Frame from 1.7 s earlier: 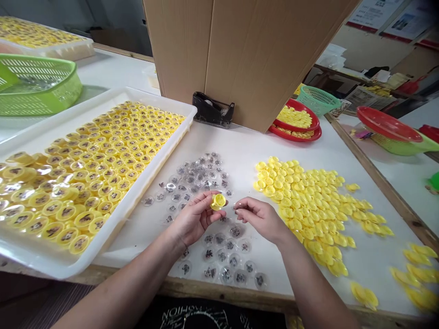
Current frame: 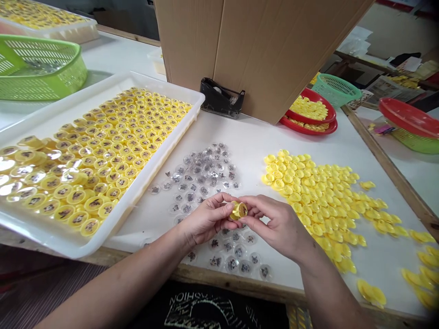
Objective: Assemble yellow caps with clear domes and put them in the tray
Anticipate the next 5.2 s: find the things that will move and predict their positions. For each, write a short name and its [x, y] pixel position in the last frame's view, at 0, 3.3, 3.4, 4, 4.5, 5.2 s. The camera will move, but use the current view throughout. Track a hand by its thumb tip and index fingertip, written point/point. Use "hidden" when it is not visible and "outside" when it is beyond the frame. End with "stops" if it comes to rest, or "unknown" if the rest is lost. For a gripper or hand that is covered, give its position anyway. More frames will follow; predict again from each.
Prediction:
yellow cap: hidden [286, 227] [287, 228] [232, 198] [221, 189] [226, 203]
clear dome with dark print: hidden hidden hidden hidden [237, 223] [231, 201]
left hand: [236, 206]/[236, 204] [181, 195]/[189, 185] [206, 204]/[212, 197] [230, 195]/[231, 190] [216, 186]/[218, 183] [223, 191]/[231, 197]
right hand: [244, 217]/[235, 203] [294, 226]/[293, 220] [294, 233]/[290, 225] [241, 214]/[248, 208] [238, 221]/[242, 215] [229, 211]/[225, 196]

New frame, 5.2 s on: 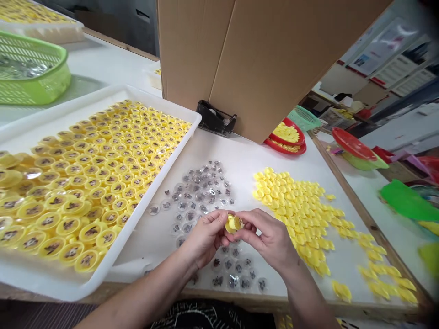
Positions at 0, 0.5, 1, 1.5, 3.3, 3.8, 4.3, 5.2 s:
yellow cap: [233, 224] [239, 228] [249, 231] [251, 228] hidden hidden hidden hidden
clear dome with dark print: [238, 223] [243, 226] [253, 230] [255, 229] hidden hidden hidden hidden
yellow cap: hidden hidden hidden hidden hidden hidden [269, 196] [221, 207]
left hand: [230, 213]/[235, 217] [238, 216]/[240, 224] [247, 226]/[246, 220] [253, 228]/[250, 218] [15, 176]/[27, 167] [29, 183]/[36, 182] unknown
right hand: [237, 232]/[233, 218] [245, 238]/[245, 226] [246, 243]/[246, 225] [251, 237]/[246, 220] unknown

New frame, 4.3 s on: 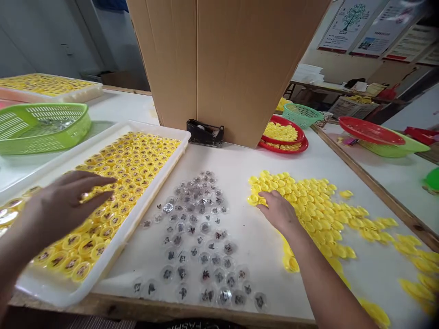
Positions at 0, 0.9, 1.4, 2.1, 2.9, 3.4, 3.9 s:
yellow cap: [261, 200] [202, 214] [205, 221] [209, 224] [212, 228] [212, 227] [209, 225]
clear dome with dark print: hidden hidden [230, 220] [212, 224] [215, 228] [215, 227] [212, 228]
right hand: [261, 203]/[259, 197] [224, 213]/[222, 204] [232, 219]/[233, 222] [217, 223]/[212, 222] [216, 235]/[213, 227] [217, 232]/[214, 226] [217, 233]/[214, 223]

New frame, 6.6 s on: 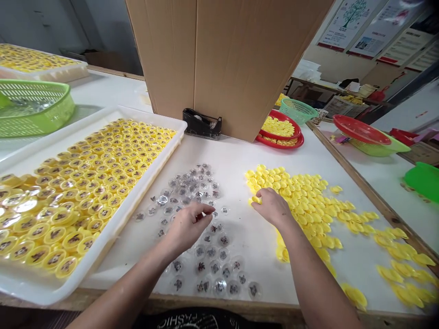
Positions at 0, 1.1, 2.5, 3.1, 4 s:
yellow cap: [256, 200] [207, 212] [210, 216] [213, 220] [214, 217]
left hand: [213, 216]/[216, 212] [204, 208]/[210, 205] [209, 215]/[212, 208] [214, 220]/[216, 211] [217, 224]/[216, 214]
right hand: [256, 201]/[258, 198] [233, 206]/[227, 207] [218, 222]/[216, 211] [222, 225]/[211, 217] [218, 222]/[217, 215]

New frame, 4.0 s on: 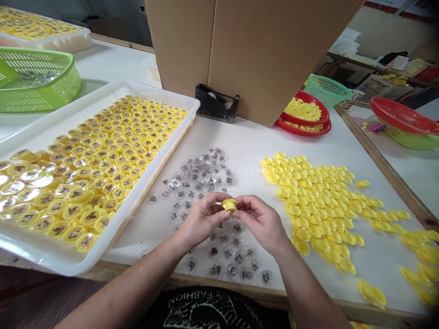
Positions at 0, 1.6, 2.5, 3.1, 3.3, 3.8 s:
yellow cap: hidden hidden [218, 196] [215, 191] [224, 201] [225, 204]
right hand: [234, 211]/[233, 203] [303, 203]/[303, 200] [226, 198]/[226, 193] [234, 200]/[230, 193] [238, 203]/[234, 192] [230, 209]/[226, 199]

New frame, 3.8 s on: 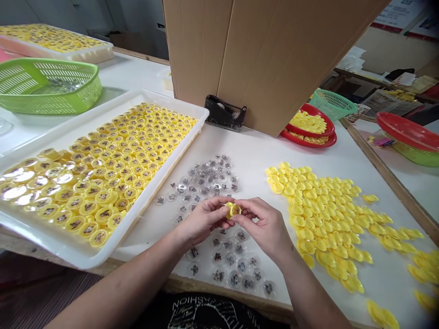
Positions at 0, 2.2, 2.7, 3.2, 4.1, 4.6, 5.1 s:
yellow cap: [232, 210] [133, 184] hidden hidden hidden hidden hidden
clear dome with dark print: [236, 209] [133, 183] hidden hidden hidden hidden hidden
yellow cap: hidden hidden hidden [310, 263] [228, 198] [234, 204] [244, 217]
left hand: [231, 209]/[234, 202] [134, 190]/[144, 183] [119, 198]/[130, 197] [230, 233]/[231, 223] [226, 194]/[231, 193] [231, 196]/[235, 197] [245, 208]/[246, 210]

